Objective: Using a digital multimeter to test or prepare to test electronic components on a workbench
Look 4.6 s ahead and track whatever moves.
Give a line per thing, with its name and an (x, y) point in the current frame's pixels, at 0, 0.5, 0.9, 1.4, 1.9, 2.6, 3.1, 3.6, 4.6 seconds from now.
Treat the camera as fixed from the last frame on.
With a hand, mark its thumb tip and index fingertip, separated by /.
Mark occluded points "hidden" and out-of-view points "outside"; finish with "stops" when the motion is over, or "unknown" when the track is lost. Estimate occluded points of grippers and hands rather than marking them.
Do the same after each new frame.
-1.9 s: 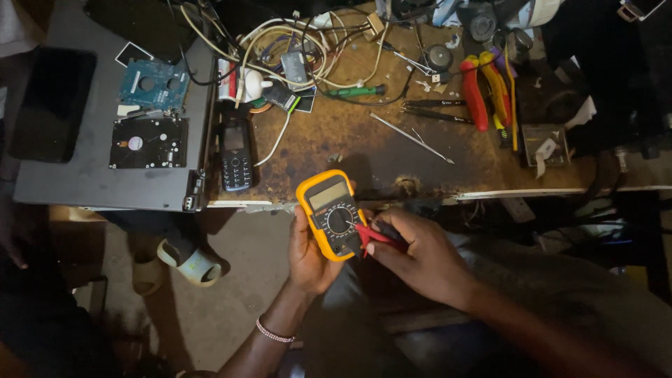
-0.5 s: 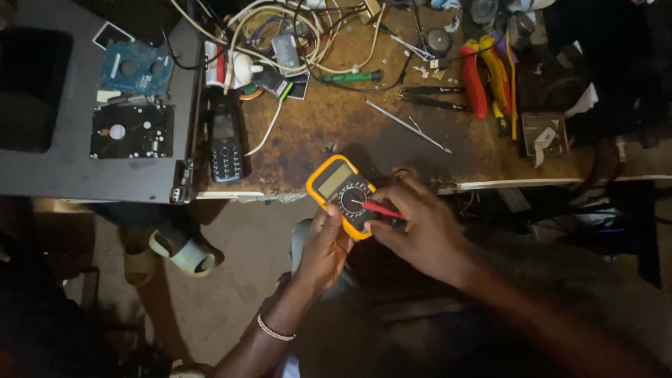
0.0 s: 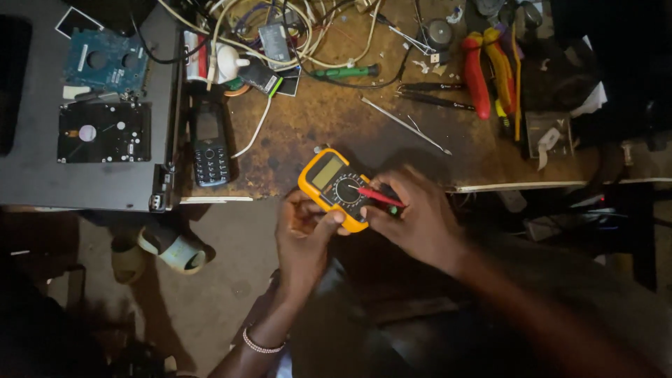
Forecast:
yellow digital multimeter: (338, 189) (349, 168) stops
red test probe with lead: (379, 196) (380, 194) (369, 197) (360, 263) (296, 236) (349, 261) (353, 272) (336, 275) (486, 212)
black test probe with lead: (385, 190) (391, 188) (393, 204) (386, 223) (400, 206) (371, 229) (367, 244) (349, 269) (352, 259)
left hand: (341, 211)/(317, 192) (348, 217)/(316, 183) (344, 219)/(328, 192) (348, 233)/(348, 217) (310, 234)/(325, 209) (367, 254)/(366, 244) (366, 269)/(371, 247) (349, 261)/(354, 231) (330, 240)/(341, 217)
right hand: (364, 210)/(376, 186) (364, 200)/(376, 177) (380, 222)/(372, 200) (380, 232)/(359, 222) (394, 211)/(372, 196) (371, 245)/(371, 219) (371, 249)/(362, 241) (368, 263)/(350, 252) (476, 222)/(457, 195)

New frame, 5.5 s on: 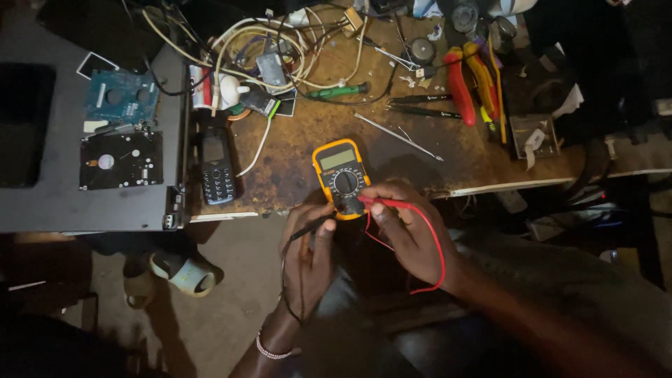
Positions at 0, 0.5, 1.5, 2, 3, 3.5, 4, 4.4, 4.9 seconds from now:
red test probe with lead: (386, 202) (386, 203) (388, 190) (410, 185) (422, 187) (377, 199) (396, 200) (394, 231) (362, 227)
black test probe with lead: (311, 226) (322, 234) (333, 226) (335, 227) (334, 232) (329, 234) (347, 259) (358, 255) (347, 248)
left hand: (327, 225)/(334, 210) (335, 220)/(340, 207) (345, 213)/(345, 203) (346, 213)/(345, 200) (335, 220)/(343, 201) (341, 219)/(343, 206) (354, 250)/(360, 234) (360, 256)/(364, 241) (352, 247)/(348, 229)
right hand: (377, 207)/(362, 196) (374, 206)/(364, 194) (371, 196)/(367, 188) (391, 186)/(380, 187) (400, 156)/(392, 143) (371, 214)/(359, 195) (377, 203)/(375, 204) (374, 234)/(367, 227) (365, 267)/(342, 214)

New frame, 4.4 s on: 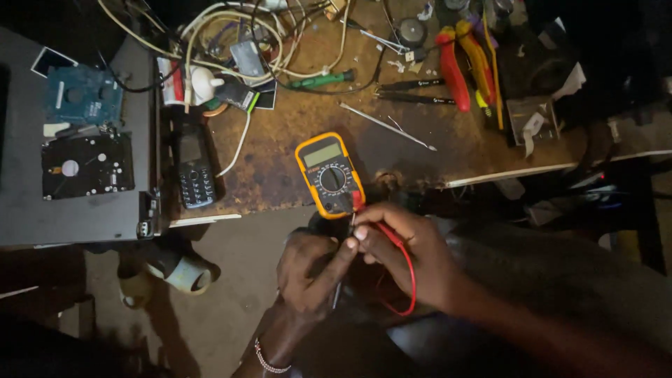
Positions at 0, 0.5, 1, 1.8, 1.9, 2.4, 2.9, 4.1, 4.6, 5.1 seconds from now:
yellow digital multimeter: (330, 174) (330, 174) (330, 174) (330, 175) (333, 182) (328, 200) (302, 205) (306, 209) (304, 210) (302, 204)
red test probe with lead: (383, 229) (348, 228) (402, 173) (368, 180) (374, 176) (373, 185) (394, 197) (371, 214) (372, 213) (372, 224)
black test probe with lead: (344, 257) (332, 250) (391, 208) (358, 184) (363, 177) (360, 186) (379, 194) (362, 209) (357, 210) (359, 215)
left hand: (347, 257)/(351, 242) (338, 249)/(332, 230) (327, 233)/(314, 209) (325, 219)/(314, 193) (322, 217)/(313, 196) (321, 220)/(304, 190) (298, 218)/(293, 194) (308, 222)/(302, 201) (303, 218)/(299, 197) (310, 218)/(298, 196)
right hand: (361, 234)/(354, 226) (351, 272)/(325, 214) (396, 205)/(394, 153) (366, 194)/(361, 180) (366, 192)/(362, 182) (354, 216)/(359, 197) (362, 216)/(366, 206) (360, 214)/(347, 199) (356, 213)/(350, 201) (353, 220)/(352, 209)

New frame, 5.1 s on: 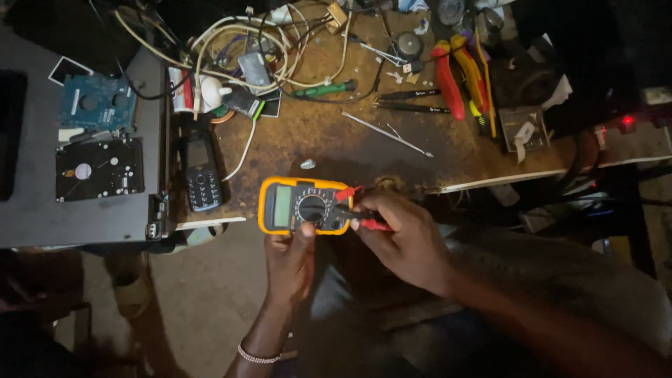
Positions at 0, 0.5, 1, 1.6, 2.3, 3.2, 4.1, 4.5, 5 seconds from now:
yellow digital multimeter: (306, 207) (312, 210) (306, 212) (308, 219) (308, 223) (316, 219) stops
red test probe with lead: (374, 224) (367, 232) (384, 215) (369, 218) (378, 213) (382, 200) (377, 207) (383, 204) (380, 216)
black test probe with lead: (361, 215) (364, 222) (380, 204) (365, 211) (373, 203) (371, 192) (366, 200) (371, 197) (375, 207)
left hand: (314, 219)/(302, 199) (333, 230)/(311, 203) (316, 225)/(298, 200) (311, 229)/(301, 208) (307, 231)/(303, 213) (294, 226)/(317, 214) (293, 229)/(323, 212) (298, 229)/(319, 201) (309, 238)/(316, 210)
right hand: (356, 220)/(355, 210) (355, 231)/(355, 230) (366, 213)/(366, 200) (363, 214)/(353, 207) (371, 209)/(359, 205) (365, 210)/(361, 202) (357, 217)/(359, 211) (358, 217)/(363, 211) (355, 229)/(355, 197)

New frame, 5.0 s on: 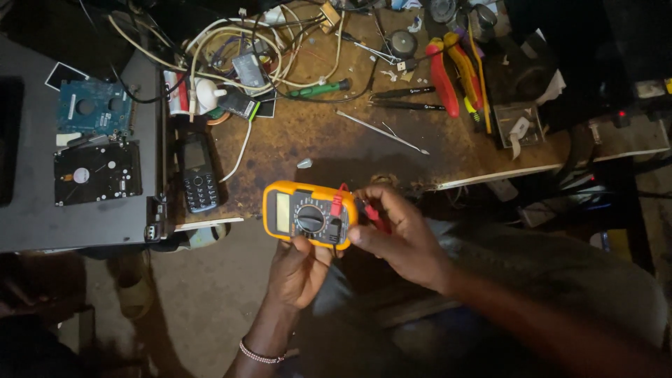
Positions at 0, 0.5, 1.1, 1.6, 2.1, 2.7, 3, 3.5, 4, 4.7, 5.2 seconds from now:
yellow digital multimeter: (310, 215) (344, 221) (341, 251) (315, 243) (317, 244) (321, 252) (318, 255) (314, 262) (309, 265) (323, 260) (328, 254)
red test probe with lead: (374, 215) (393, 196) (367, 202) (381, 220) (376, 223) (370, 226) (367, 231) (368, 241) (367, 251) (376, 228) (369, 231)
black test probe with lead: (369, 207) (382, 187) (355, 198) (372, 212) (369, 212) (361, 216) (355, 226) (356, 233) (354, 242) (366, 219) (361, 224)
left hand: (304, 238)/(312, 210) (307, 234)/(307, 198) (339, 249)/(336, 212) (299, 228)/(307, 217) (297, 223)/(311, 200) (300, 232)/(320, 214) (299, 233)/(319, 210) (302, 245)/(332, 227) (303, 249)/(338, 217) (314, 245)/(336, 213) (319, 261)/(334, 200)
right hand: (349, 228)/(349, 197) (366, 216)/(368, 187) (354, 215)/(355, 210) (349, 238)/(346, 222) (351, 227)/(351, 223) (348, 232)/(346, 217) (340, 239)/(334, 224) (344, 250)/(342, 239) (336, 268)/(341, 244) (345, 250)/(355, 244) (342, 248)/(355, 241)

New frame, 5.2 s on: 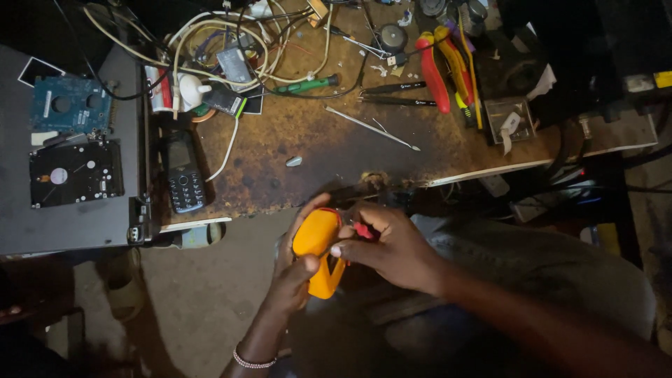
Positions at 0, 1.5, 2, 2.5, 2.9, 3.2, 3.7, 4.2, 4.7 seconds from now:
yellow digital multimeter: (320, 253) (313, 257) (314, 255) (311, 247) (313, 249) (312, 249) (312, 249) (314, 256) (334, 257)
red test probe with lead: (362, 229) (371, 212) (372, 219) (377, 220) (370, 234) (369, 234) (363, 231) (355, 230) (384, 217)
black test probe with lead: (354, 222) (356, 205) (360, 211) (364, 213) (358, 225) (357, 227) (351, 224) (344, 223) (369, 212)
left hand: (310, 261)/(326, 197) (306, 277)/(317, 201) (322, 276)/(318, 200) (325, 269)/(307, 197) (327, 271)/(310, 197) (329, 270)/(311, 198) (323, 269)/(311, 198) (300, 264)/(318, 195) (361, 283)/(329, 198)
right hand: (335, 247)/(348, 239) (332, 239)/(337, 222) (340, 236)/(343, 223) (342, 238)/(346, 238) (339, 249)/(335, 245) (339, 249)/(335, 250) (340, 247)/(339, 244) (343, 234)/(339, 222) (351, 227)/(350, 213)

